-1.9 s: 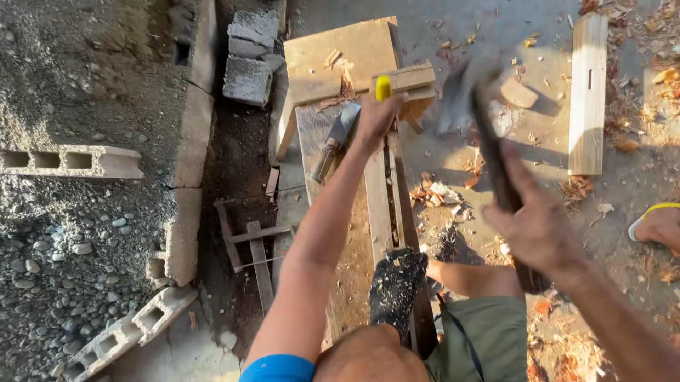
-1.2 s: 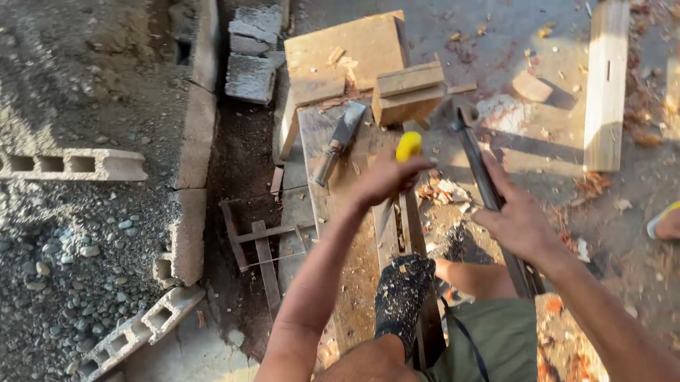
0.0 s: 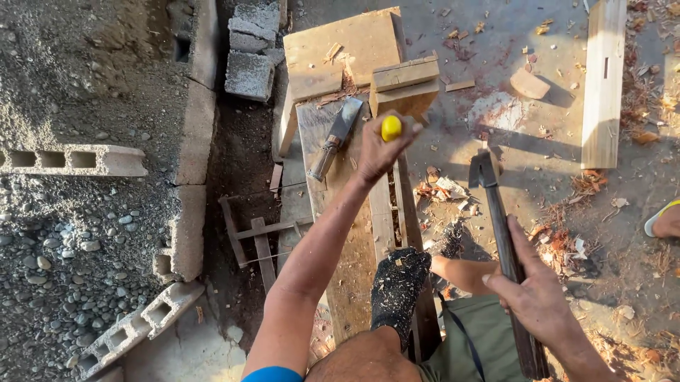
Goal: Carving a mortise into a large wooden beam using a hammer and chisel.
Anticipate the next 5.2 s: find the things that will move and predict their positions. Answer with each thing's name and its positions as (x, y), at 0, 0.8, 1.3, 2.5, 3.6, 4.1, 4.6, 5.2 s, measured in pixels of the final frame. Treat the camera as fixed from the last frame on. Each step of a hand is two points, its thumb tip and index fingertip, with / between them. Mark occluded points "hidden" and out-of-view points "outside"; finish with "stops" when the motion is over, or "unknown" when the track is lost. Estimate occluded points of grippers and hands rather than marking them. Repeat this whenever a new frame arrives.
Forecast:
claw hammer with dark handle: (504, 239) (582, 185) (653, 202) (500, 273) (442, 215) (642, 325) (392, 219) (410, 202)
yellow-handled chisel: (390, 136) (399, 159) (397, 164) (379, 150) hidden (397, 185) (364, 186) (378, 156)
left hand: (420, 130)/(405, 136) (424, 151)/(408, 155) (422, 174)/(409, 165) (408, 145)/(396, 146) (425, 186)/(417, 176) (413, 181)/(403, 177) (386, 180)/(376, 178) (379, 174)/(382, 161)
right hand: (488, 277)/(514, 220) (514, 207)/(512, 206) (540, 234)/(556, 223) (484, 317)/(514, 275) (461, 252)/(459, 221) (486, 319)/(508, 315) (421, 257)/(417, 232) (419, 239)/(429, 209)

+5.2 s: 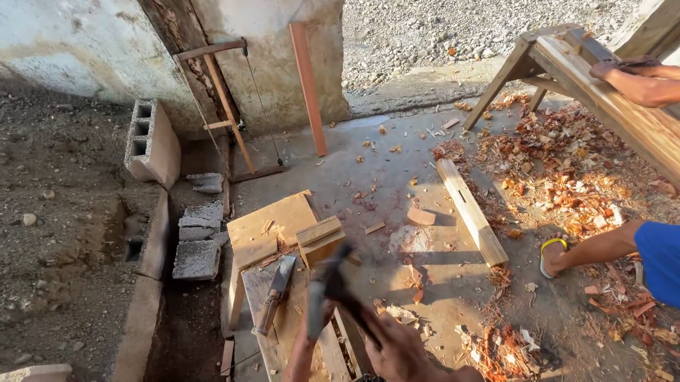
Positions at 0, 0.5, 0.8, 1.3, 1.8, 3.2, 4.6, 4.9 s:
claw hammer with dark handle: (351, 305) (478, 380) outside outside outside (479, 259) (419, 329) (351, 280)
yellow-handled chisel: (329, 281) (334, 260) (339, 249) (334, 252) (326, 264) (348, 273) (336, 284) (332, 278)
left hand: (334, 296)/(333, 284) (346, 249)/(343, 252) (349, 231)/(349, 242) (343, 247)/(341, 239) (340, 250)/(337, 261) (364, 264)/(356, 271) (349, 268)/(343, 279) (343, 264)/(333, 261)
right hand: (371, 338)/(363, 304) outside/(491, 381) outside outside outside (426, 276)/(432, 261) (419, 366)/(421, 315) (382, 304)/(363, 270)

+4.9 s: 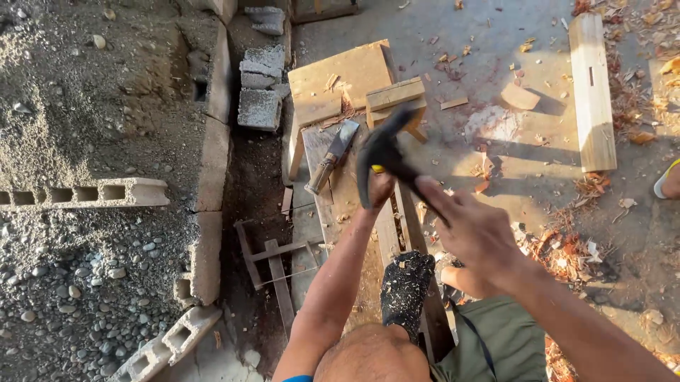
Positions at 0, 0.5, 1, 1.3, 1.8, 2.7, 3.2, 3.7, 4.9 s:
claw hammer with dark handle: (414, 183) (459, 181) (518, 281) (534, 341) (516, 329) (527, 349) (525, 334) hidden (510, 328)
yellow-handled chisel: (378, 170) (382, 175) (390, 208) (369, 206) (382, 241) (350, 181) (343, 216) (362, 213) (362, 213)
wide chisel with wooden handle: (333, 156) (333, 156) (333, 156) (333, 156) (333, 156) (333, 156) (333, 156) (333, 156) (356, 138)
left hand: (394, 156)/(383, 151) (403, 165)/(395, 169) (402, 191)/(396, 198) (381, 199)/(379, 189) (390, 237)/(391, 229) (348, 165)/(329, 155) (350, 202)/(340, 197) (315, 195)/(291, 178) (373, 120)/(350, 102)
right hand: (442, 215)/(438, 175) (456, 232)/(489, 196) (508, 312)/(533, 269) (519, 364)/(543, 327) (508, 349)/(527, 316) (518, 368)/(539, 336) (510, 361)/(520, 322) unknown

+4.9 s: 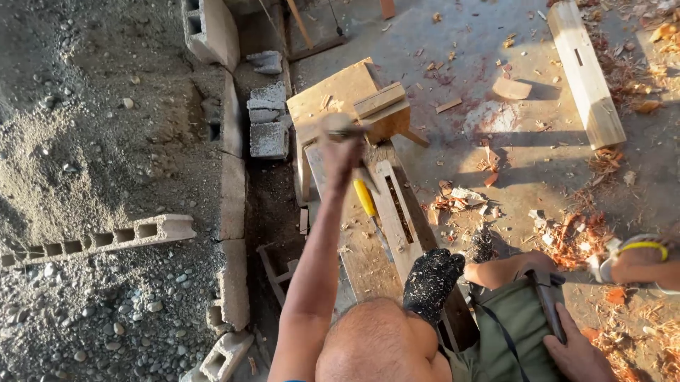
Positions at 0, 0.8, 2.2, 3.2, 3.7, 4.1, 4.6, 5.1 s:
claw hammer with dark handle: (552, 316) (564, 321) (518, 140) (508, 280) (457, 204) (445, 160) (473, 247) (503, 285)
wide chisel with wooden handle: (348, 146) (398, 163) (391, 173) (393, 173) (393, 180) (400, 205) (409, 235) (396, 179)
left hand: (360, 126)/(339, 115) (418, 157)/(405, 147) (408, 170)/(399, 154) (412, 174)/(400, 160) (412, 183)/(404, 168) (400, 180)/(392, 168) (404, 213)/(404, 196) (415, 182)/(405, 167)
right hand: (547, 337)/(563, 303) (563, 348)/(578, 314) (465, 181)/(490, 113) (493, 306)/(519, 254) (460, 241)/(468, 191) (456, 218)/(475, 163) (473, 277)/(475, 222) (492, 313)/(516, 264)

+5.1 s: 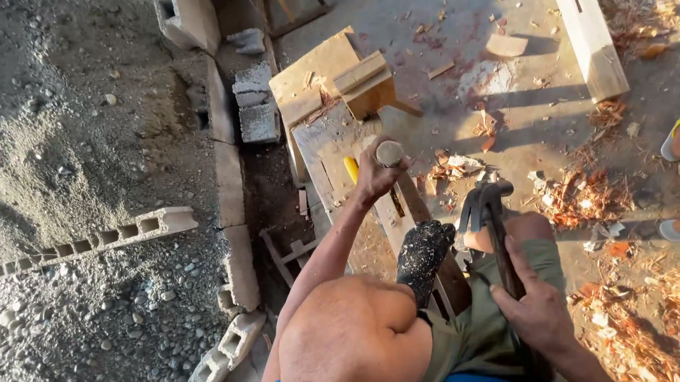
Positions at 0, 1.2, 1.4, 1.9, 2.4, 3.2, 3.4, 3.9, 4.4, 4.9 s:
claw hammer with dark handle: (504, 260) (468, 136) (416, 203) (521, 269) (508, 271) (455, 184) (417, 198) (507, 263) (506, 276) (503, 276)
wide chisel with wooden handle: (389, 159) (382, 168) (382, 165) (382, 158) (396, 174) (385, 184) (380, 188) (377, 177) (396, 185) (399, 188)
left hand: (407, 161)/(397, 146) (394, 165)/(390, 155) (399, 174)/(395, 164) (406, 156)/(394, 145) (415, 176)/(405, 162) (403, 190)/(395, 179) (401, 192)/(399, 180) (383, 174)/(395, 169) (416, 189)/(406, 173) (420, 193)/(410, 179)
right hand: (492, 288)/(516, 238) (435, 194)/(453, 146) (431, 225)/(417, 179) (508, 295)/(523, 241) (497, 292)/(514, 238) (457, 231)/(472, 165) (439, 233)/(434, 192) (502, 288)/(514, 233) (496, 300)/(510, 244) (494, 298)/(506, 243)

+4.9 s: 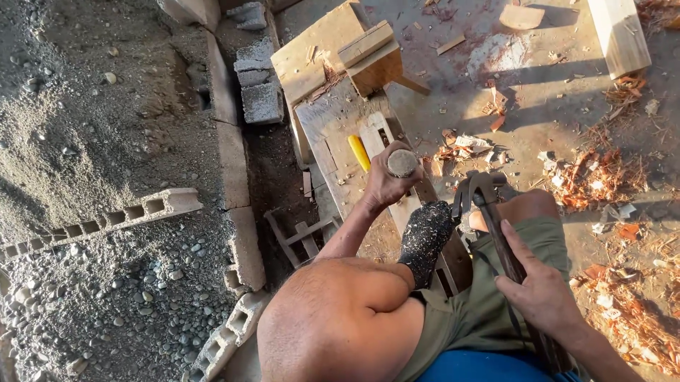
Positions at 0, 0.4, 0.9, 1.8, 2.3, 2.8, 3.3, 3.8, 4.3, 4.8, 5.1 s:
claw hammer with dark handle: (506, 255) (474, 187) (485, 170) (539, 264) (558, 273) (563, 270) (552, 270) (467, 184) (378, 147) (391, 154) (372, 136)
wide chisel with wooden handle: (401, 167) (402, 171) (394, 172) (333, 119) (333, 121) (334, 135) (343, 137) (348, 131) (350, 135) (361, 130) (365, 129)
left hand: (422, 171)/(411, 157) (423, 177)/(416, 161) (417, 182)/(409, 163) (348, 109)/(333, 98) (338, 114)/(326, 105) (355, 120)/(344, 120) (361, 125)/(350, 123) (366, 120)/(356, 118) (372, 125)/(358, 112) (380, 123)/(360, 104) (379, 124)/(368, 115)
right hand: (496, 277)/(511, 221) (477, 233)/(488, 175) (470, 229)/(482, 175) (540, 296)/(548, 248) (556, 307)/(561, 261) (569, 304)/(572, 268) (555, 301)/(558, 258) (463, 215)/(469, 157) (407, 179)/(371, 123) (412, 178)/(377, 125) (404, 167)/(369, 128)

